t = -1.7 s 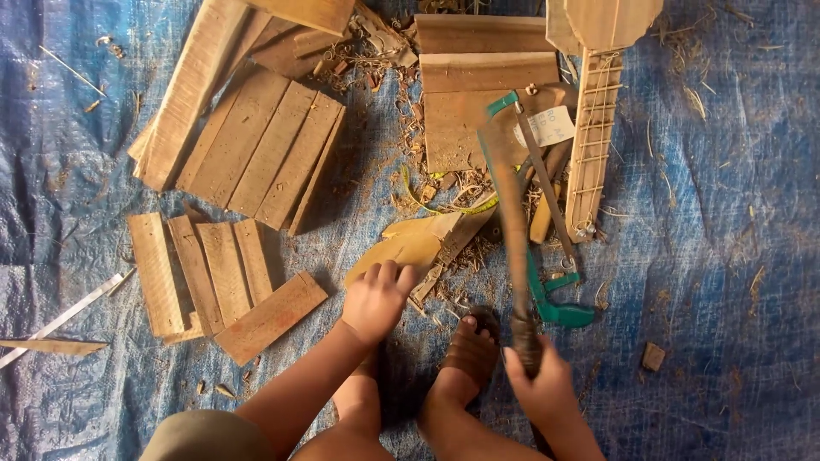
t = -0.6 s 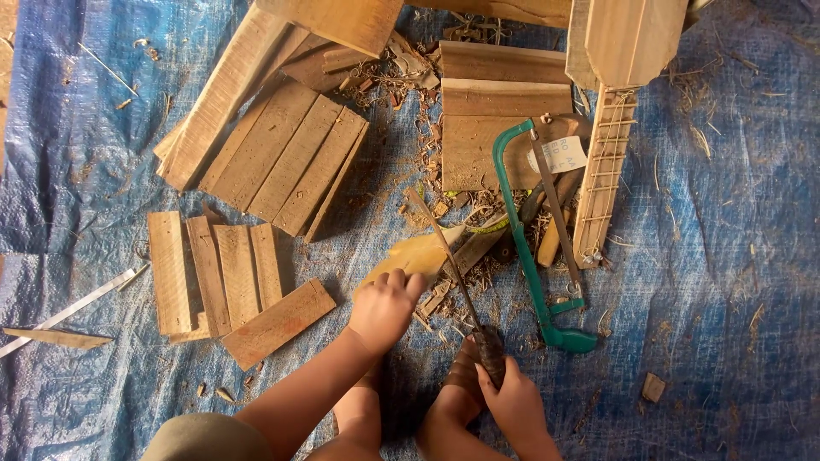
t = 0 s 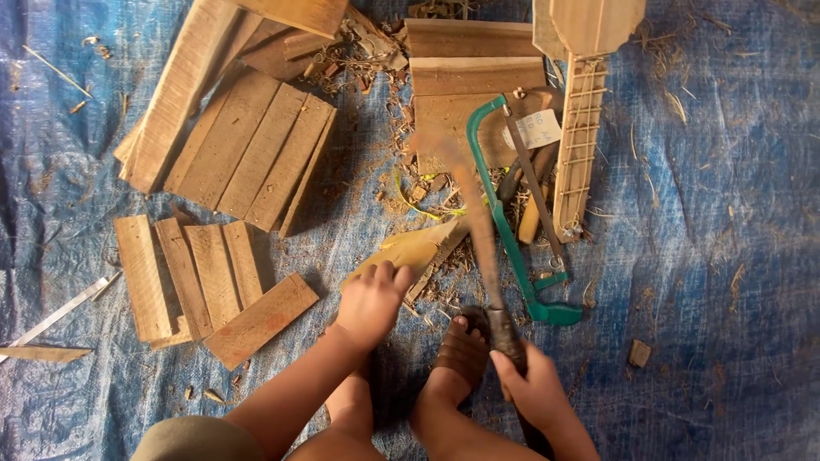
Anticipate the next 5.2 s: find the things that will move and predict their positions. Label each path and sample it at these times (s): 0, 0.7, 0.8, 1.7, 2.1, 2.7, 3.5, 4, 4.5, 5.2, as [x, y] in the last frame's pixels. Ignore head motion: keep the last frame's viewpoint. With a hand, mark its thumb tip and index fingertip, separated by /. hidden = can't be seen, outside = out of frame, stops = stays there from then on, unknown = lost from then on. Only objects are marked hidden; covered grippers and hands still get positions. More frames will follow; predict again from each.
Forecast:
long-handled curved machete: [493, 292] [461, 307] [460, 304] [528, 266] [459, 300] [469, 281] [459, 284] [466, 287] [480, 274] [466, 290]
flat paddle-shaped wooden piece: [402, 255] [408, 253] [408, 250] [399, 228] [384, 254] [400, 225] [427, 229] [424, 228] stops
left hand: [401, 280]/[399, 271] [396, 278]/[392, 271] [401, 268]/[390, 264] [393, 229]/[367, 226] [381, 244]/[358, 236] [391, 228]/[368, 225] [419, 237]/[397, 240] [416, 235]/[393, 237] [409, 230]/[390, 228] [413, 232]/[390, 229]
right hand: [497, 360]/[495, 359] [469, 361]/[484, 361] [470, 354]/[490, 356] [516, 318]/[527, 306] [472, 339]/[485, 339] [487, 334]/[487, 328] [466, 325]/[476, 327] [475, 328]/[472, 332] [479, 316]/[492, 313] [471, 331]/[489, 329]

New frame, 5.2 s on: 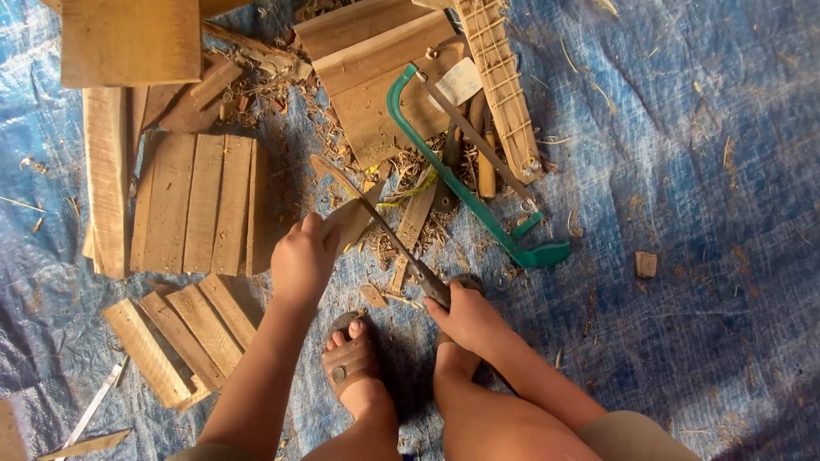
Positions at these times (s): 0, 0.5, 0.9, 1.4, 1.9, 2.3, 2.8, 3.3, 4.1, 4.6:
long-handled curved machete: [415, 264] [411, 257] [419, 264] [425, 265] [432, 271] [434, 280] [450, 286] [422, 277] [417, 261] [424, 261]
flat paddle-shaped wooden piece: [346, 223] [350, 218] [351, 225] [353, 231] [355, 234] [350, 240] [351, 248] [344, 244] [344, 257] [337, 253]
left hand: [341, 229]/[318, 234] [349, 225]/[328, 233] [349, 234]/[328, 238] [349, 243]/[336, 242] [349, 244]/[337, 244] [345, 252]/[336, 251] [344, 263]/[335, 260] [336, 247]/[315, 244] [322, 237]/[305, 245] [326, 274]/[319, 270]
right hand: [428, 301]/[454, 291] [428, 299]/[453, 287] [440, 302]/[455, 291] [450, 310]/[466, 299] [460, 315]/[475, 301] [462, 322]/[474, 306] [482, 314]/[491, 302] [447, 317]/[457, 306] [426, 306]/[433, 305] [434, 308]/[437, 300]

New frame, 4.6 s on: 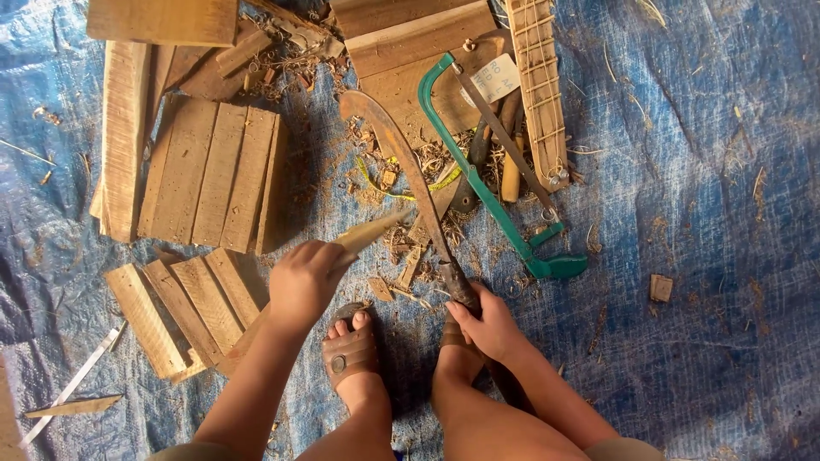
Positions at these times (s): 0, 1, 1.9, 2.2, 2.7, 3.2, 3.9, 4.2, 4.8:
long-handled curved machete: [445, 256] [435, 285] [459, 243] [416, 274] [432, 274] [443, 269] [427, 259] [476, 221] [428, 259]
flat paddle-shaped wooden piece: [359, 238] [356, 259] [352, 238] [333, 248] [363, 239] [366, 226] stops
left hand: [346, 258]/[340, 253] [357, 290]/[356, 280] [355, 257]/[339, 262] [353, 263]/[342, 257] [362, 255]/[344, 262] [365, 235]/[343, 246] [363, 234]/[341, 245] [361, 231]/[339, 240] [368, 239]/[345, 248]
right hand: [451, 304]/[452, 296] [454, 340]/[461, 335] [464, 305]/[471, 294] [438, 325]/[455, 321] [448, 324]/[464, 329] [441, 302]/[461, 295] [443, 309]/[444, 314] [463, 273]/[475, 272] [444, 306]/[442, 312]

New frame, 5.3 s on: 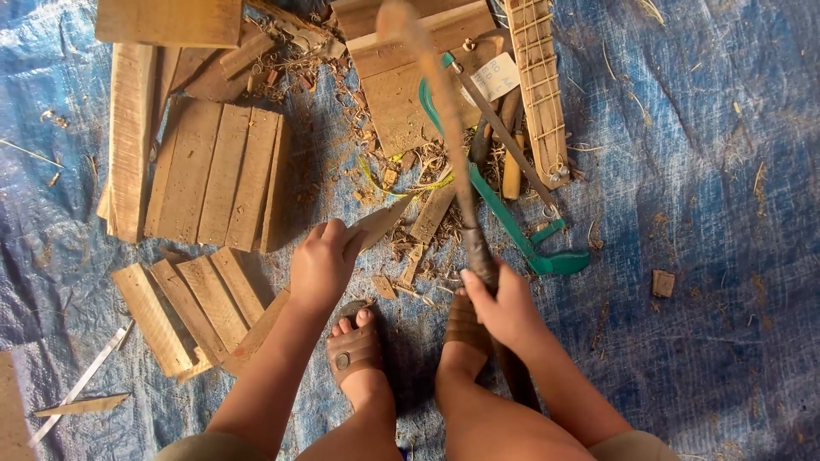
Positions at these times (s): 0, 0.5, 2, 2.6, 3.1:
long-handled curved machete: [470, 224] [424, 262] [435, 243] [438, 245] [442, 239]
flat paddle-shaped wooden piece: [368, 229] [372, 231] [367, 209] stops
right hand: [461, 271]/[469, 277] [431, 312]/[459, 297] [447, 301]/[468, 294] [448, 299]/[471, 291] [458, 299]/[476, 292]

